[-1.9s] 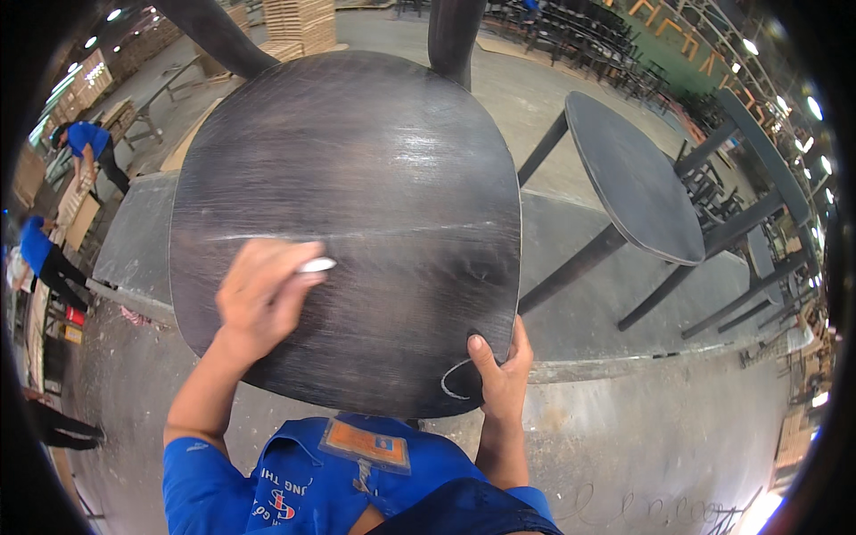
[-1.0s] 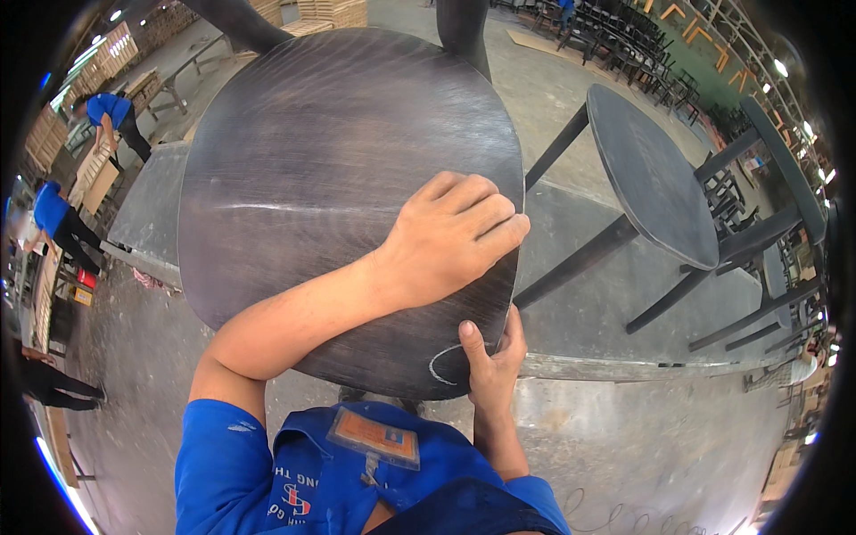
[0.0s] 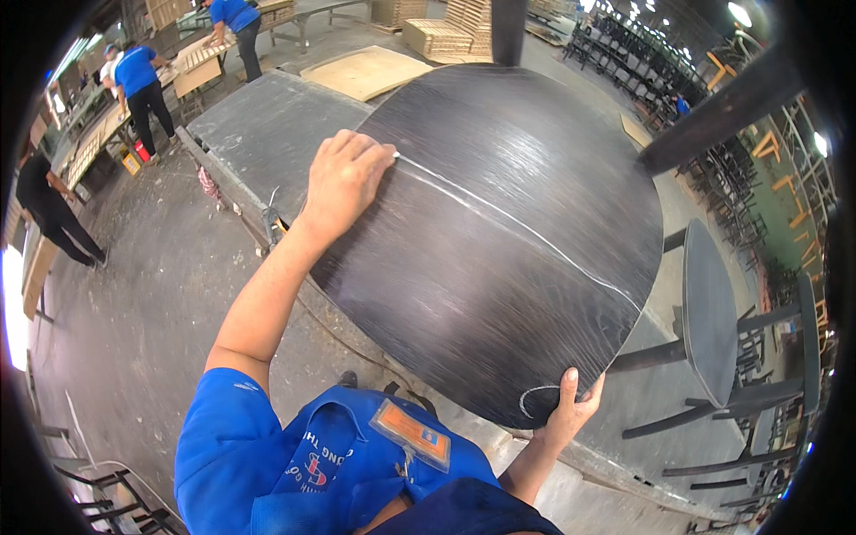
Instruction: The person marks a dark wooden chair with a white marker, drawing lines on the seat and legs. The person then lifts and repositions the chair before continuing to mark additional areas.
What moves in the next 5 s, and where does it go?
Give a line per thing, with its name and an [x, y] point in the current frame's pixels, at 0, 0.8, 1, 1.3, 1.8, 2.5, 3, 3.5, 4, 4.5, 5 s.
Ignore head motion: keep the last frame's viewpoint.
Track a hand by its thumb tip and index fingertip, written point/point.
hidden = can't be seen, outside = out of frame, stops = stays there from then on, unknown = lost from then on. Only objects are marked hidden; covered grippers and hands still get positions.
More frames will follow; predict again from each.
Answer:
dark wooden chair: [488, 241] [481, 221] [486, 222] [477, 223] [474, 226] [464, 212] [465, 215] [470, 197] [483, 180] [485, 164] [481, 172]
white chalk marker: [396, 155] [562, 292] [618, 318] [563, 281] [348, 145] [284, 207] [280, 205] [317, 164] [344, 141] [363, 128] [327, 156]
left hand: [387, 162]/[389, 152] [554, 291]/[561, 283] [606, 318]/[614, 311] [556, 281]/[562, 274] [340, 149]/[338, 141] [278, 208]/[296, 205] [273, 208]/[291, 202] [310, 166]/[323, 161] [335, 142]/[346, 141] [353, 130]/[364, 125] [320, 155]/[333, 157]
right hand: [574, 368]/[592, 351] [566, 358]/[582, 345] [559, 353]/[576, 340] [562, 354]/[578, 342] [574, 356]/[592, 343] [558, 370]/[579, 356] [553, 368]/[571, 355] [592, 324]/[599, 315] [604, 299]/[608, 292] [628, 256]/[666, 245] outside

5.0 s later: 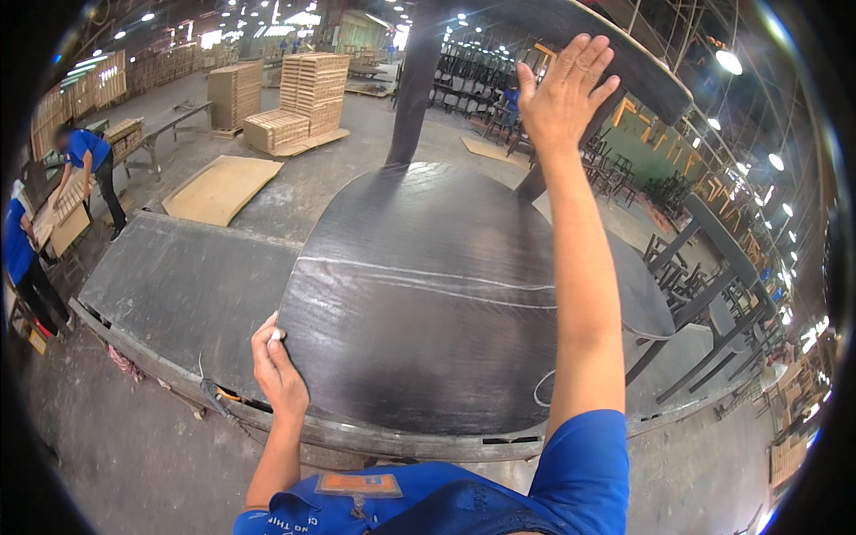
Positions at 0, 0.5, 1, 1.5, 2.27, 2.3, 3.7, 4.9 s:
dark wooden chair: [428, 297] [425, 299] [427, 301] [423, 302] [408, 314] [409, 313] [400, 298] [399, 303]
white chalk marker: [277, 334] [265, 340] [256, 345] [253, 344] [260, 345] [261, 346] [254, 328] [238, 336]
left hand: [272, 337]/[281, 332] [259, 346]/[270, 338] [249, 349]/[260, 340] [248, 349]/[259, 338] [254, 350]/[263, 343] [255, 350]/[262, 343] [246, 331]/[259, 325] [231, 340]/[242, 329]
right hand: [511, 65]/[580, 34] [496, 76]/[538, 21] [613, 113]/[675, 93] [611, 127]/[652, 91] [594, 118]/[617, 77] [586, 105]/[617, 62] [494, 74]/[521, 17] [505, 67]/[548, 11]

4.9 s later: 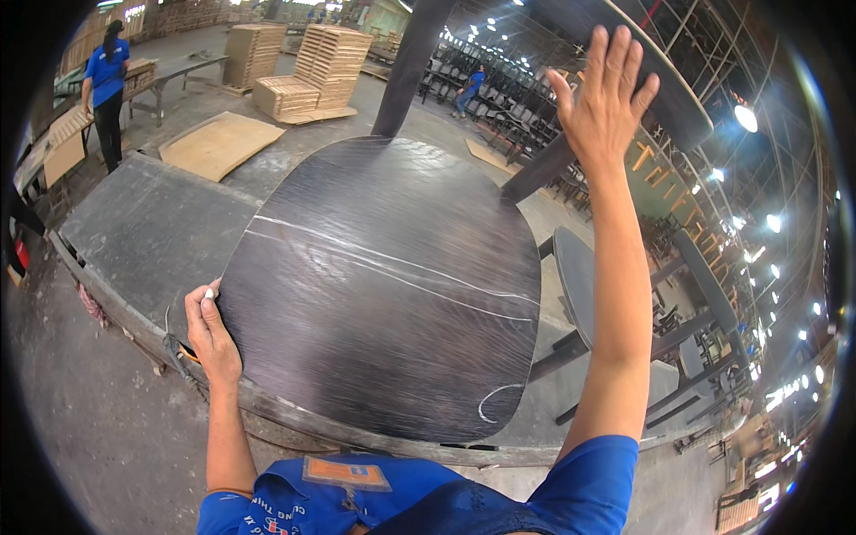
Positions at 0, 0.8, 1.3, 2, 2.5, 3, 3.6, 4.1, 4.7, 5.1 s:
dark wooden chair: [384, 288] [379, 286] [371, 282] [381, 244] [398, 226] [361, 243] [370, 248] [377, 207] [361, 260] [354, 279]
white chalk marker: [210, 294] [203, 283] [207, 283] [248, 234] [289, 180] [213, 201] [217, 305] [215, 275] [199, 315] [194, 330]
left hand: [202, 298]/[215, 287] [197, 287]/[207, 280] [200, 287]/[212, 281] [241, 236]/[247, 236] [284, 181]/[284, 184] [213, 207]/[225, 211] [217, 302]/[230, 308] [209, 274]/[226, 284] [194, 315]/[206, 317] [192, 336]/[199, 332]
right hand: [542, 71]/[598, 28] [518, 56]/[559, 7] [402, 27]/outside [559, 204]/[583, 189] [525, 297]/[498, 286] [488, 338]/[480, 326] [451, 375]/[438, 375] [482, 351]/[462, 358] [458, 396]/[449, 392] [438, 417]/[448, 409]

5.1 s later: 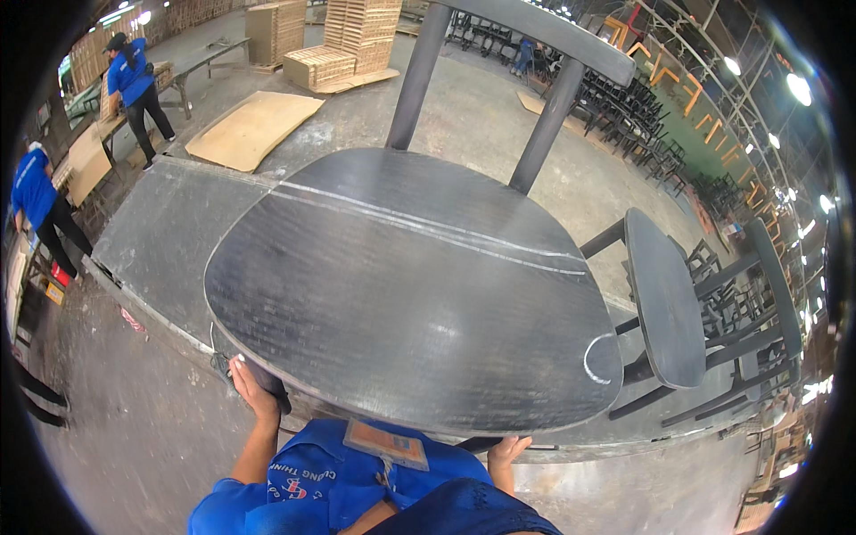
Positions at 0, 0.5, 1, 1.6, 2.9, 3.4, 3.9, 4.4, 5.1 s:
dark wooden chair: [415, 288] [429, 246] [473, 130] [478, 118] [488, 118] [498, 120] [502, 124] [502, 144] [429, 168]
white chalk marker: [239, 357] [231, 331] [254, 230] [308, 241] [481, 307] [430, 344] [424, 320] [415, 376] [231, 207]
left hand: [238, 366]/[245, 358] [230, 340]/[239, 333] [250, 236]/[254, 226] [305, 240]/[299, 231] [478, 312]/[477, 305] [426, 347]/[437, 350] [429, 323]/[435, 321] [406, 378]/[416, 379] [229, 213]/[223, 208]
right hand: [504, 435]/[514, 421] [526, 405]/[518, 393] [570, 246]/[605, 239] [521, 331]/[537, 324] [511, 332]/[526, 320] [495, 353]/[502, 347] [473, 384]/[478, 379] [406, 432]/[417, 420] [493, 360]/[498, 346]

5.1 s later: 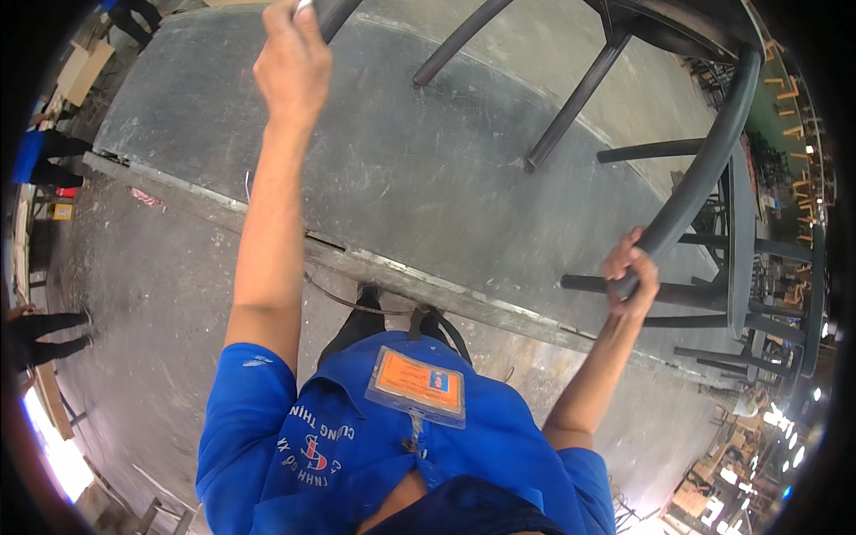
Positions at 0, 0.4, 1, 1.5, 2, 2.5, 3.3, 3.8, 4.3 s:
dark wooden chair: [669, 27] [641, 3] outside outside outside outside outside [606, 5] outside
white chalk marker: [304, 4] [357, 54] [435, 142] [483, 207] [348, 267] [234, 262] [249, 133] [252, 165] [250, 150]
left hand: [302, 9]/[288, 7] outside [258, 126]/[275, 113] [478, 209]/[486, 218] [343, 275]/[355, 269] [223, 277]/[242, 271] [240, 138]/[260, 140] [240, 171]/[264, 167] [238, 156]/[263, 153]
right hand: [633, 252]/[632, 235] [660, 230]/[654, 215] [557, 288]/[566, 271] [474, 295]/[487, 284] [442, 258]/[467, 207] [584, 136]/[545, 127] [655, 177]/[665, 182] [659, 112]/[654, 131] [661, 106]/[654, 123]

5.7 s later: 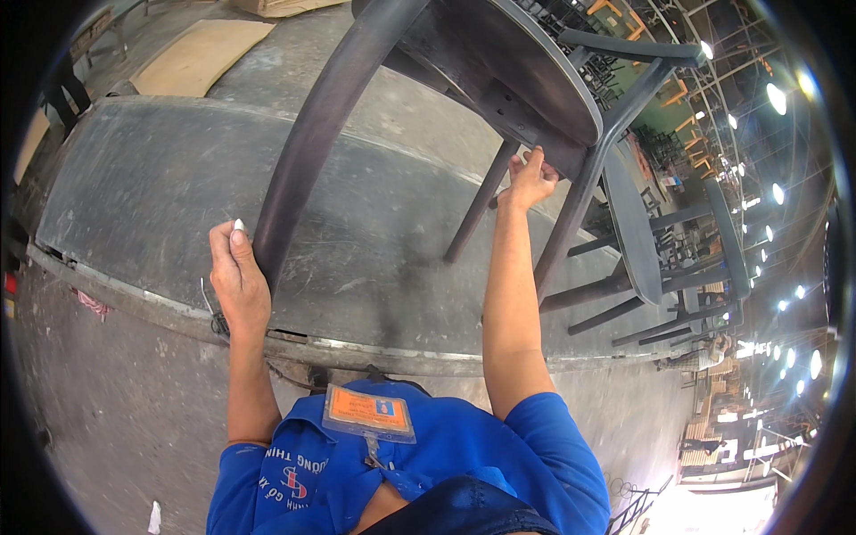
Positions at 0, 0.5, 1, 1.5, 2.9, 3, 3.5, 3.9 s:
dark wooden chair: [492, 78] [492, 78] [505, 72] [525, 73] [483, 70] [482, 69] [441, 83] [435, 90]
white chalk marker: [239, 225] [224, 235] [530, 180] [534, 200] [202, 211] [191, 230] [460, 231] [488, 172]
left hand: [234, 231]/[241, 228] [223, 243]/[225, 232] [526, 184]/[523, 174] [525, 205]/[522, 198] [207, 214]/[194, 212] [196, 235]/[183, 232] [452, 226]/[447, 217] [495, 177]/[485, 170]
right hand: [537, 148]/[540, 160] [529, 257]/[550, 253] [531, 257]/[539, 257] [529, 274]/[539, 275] [523, 236]/[527, 236] [528, 241]/[523, 241] [510, 270]/[515, 259] [505, 279]/[510, 270]

